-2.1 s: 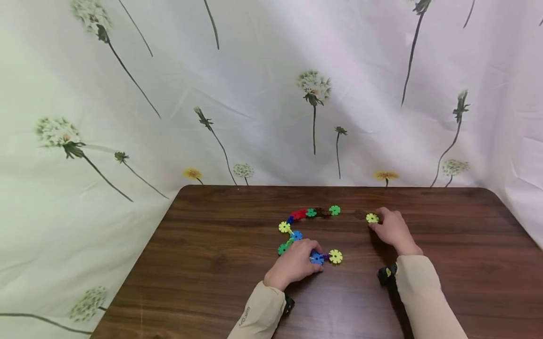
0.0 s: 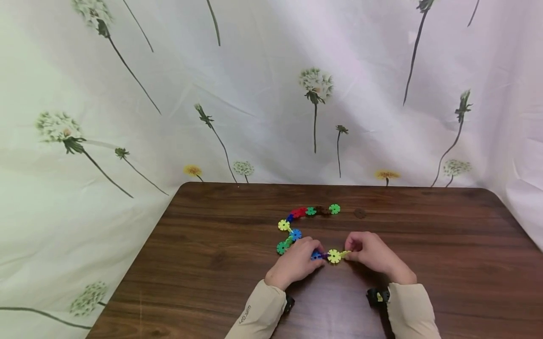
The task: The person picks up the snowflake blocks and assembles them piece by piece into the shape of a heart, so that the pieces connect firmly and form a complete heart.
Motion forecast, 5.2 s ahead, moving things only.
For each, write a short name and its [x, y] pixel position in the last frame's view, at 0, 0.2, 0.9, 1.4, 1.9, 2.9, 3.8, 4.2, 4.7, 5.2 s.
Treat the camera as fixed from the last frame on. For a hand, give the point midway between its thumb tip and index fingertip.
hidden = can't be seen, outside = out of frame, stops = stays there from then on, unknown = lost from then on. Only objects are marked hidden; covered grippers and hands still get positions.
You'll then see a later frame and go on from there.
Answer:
brown snowflake block: [360, 213] [360, 213] [360, 213] [360, 213] [360, 213] [360, 213] [360, 213] [360, 214] [360, 224] [357, 235]
right hand: [335, 254] [333, 255] [332, 253] [330, 254] [328, 253] [344, 235] [349, 211] [348, 215] [351, 223] [348, 229]

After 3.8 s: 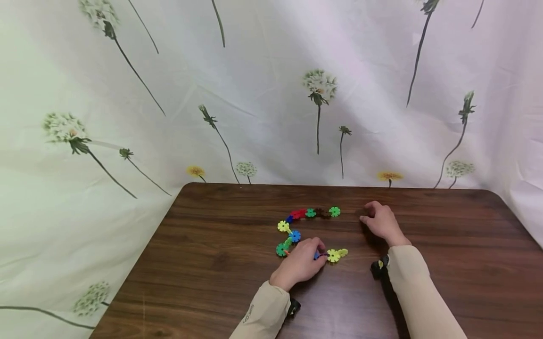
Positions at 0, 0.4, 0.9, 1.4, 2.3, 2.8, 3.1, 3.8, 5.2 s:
brown snowflake block: [362, 215] [363, 215] [364, 225] [361, 236] [353, 253] [352, 255] [351, 254] [348, 256] [345, 255]
right hand: [352, 212] [351, 216] [354, 224] [351, 230] [345, 246] [342, 248] [341, 249] [339, 251] [335, 250]

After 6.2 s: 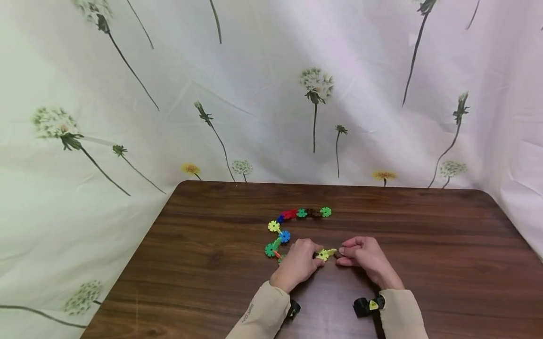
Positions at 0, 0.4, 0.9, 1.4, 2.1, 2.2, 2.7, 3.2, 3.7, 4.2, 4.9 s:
multicolored snowflake block chain: [284, 236] [282, 235] [282, 235] [282, 234] [280, 235] [280, 235] [277, 233] [282, 232] [299, 223] [308, 223] [316, 220]
yellow snowflake block: [332, 251] [328, 253] [329, 252] [328, 251] [325, 254] [325, 254] [324, 256] [324, 260] [320, 264] [320, 266] [313, 262]
brown snowflake block: [338, 253] [335, 254] [334, 255] [333, 254] [331, 258] [332, 259] [331, 259] [333, 264] [327, 272] [325, 275] [318, 273]
left hand: [313, 255] [314, 253] [315, 252] [315, 252] [312, 256] [312, 257] [302, 254] [297, 258] [294, 251] [294, 245] [284, 252]
right hand: [329, 248] [327, 248] [326, 249] [323, 247] [325, 223] [318, 215] [302, 213] [311, 222] [324, 241] [322, 250] [324, 252]

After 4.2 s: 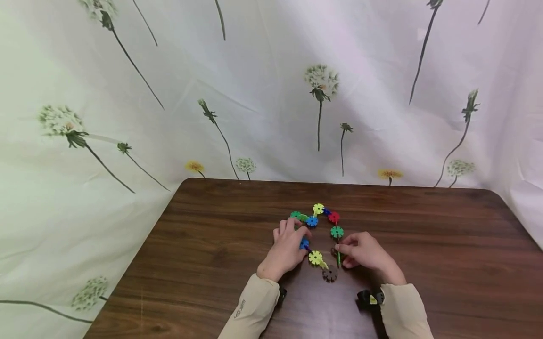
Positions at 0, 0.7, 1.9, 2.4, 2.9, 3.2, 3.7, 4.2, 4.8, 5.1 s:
multicolored snowflake block chain: [312, 221] [320, 219] [320, 219] [321, 216] stops
yellow snowflake block: [323, 265] [316, 261] [315, 264] [313, 257] [312, 254] [311, 252] [310, 249] stops
brown snowflake block: [329, 274] [321, 272] [320, 273] [318, 267] [317, 262] [315, 260] [314, 258] stops
left hand: [298, 243] [288, 250] [306, 260] [304, 254] [303, 250] [302, 248] [295, 244] stops
right hand: [326, 249] [328, 251] [319, 257] [317, 253] [315, 252] [314, 251] stops

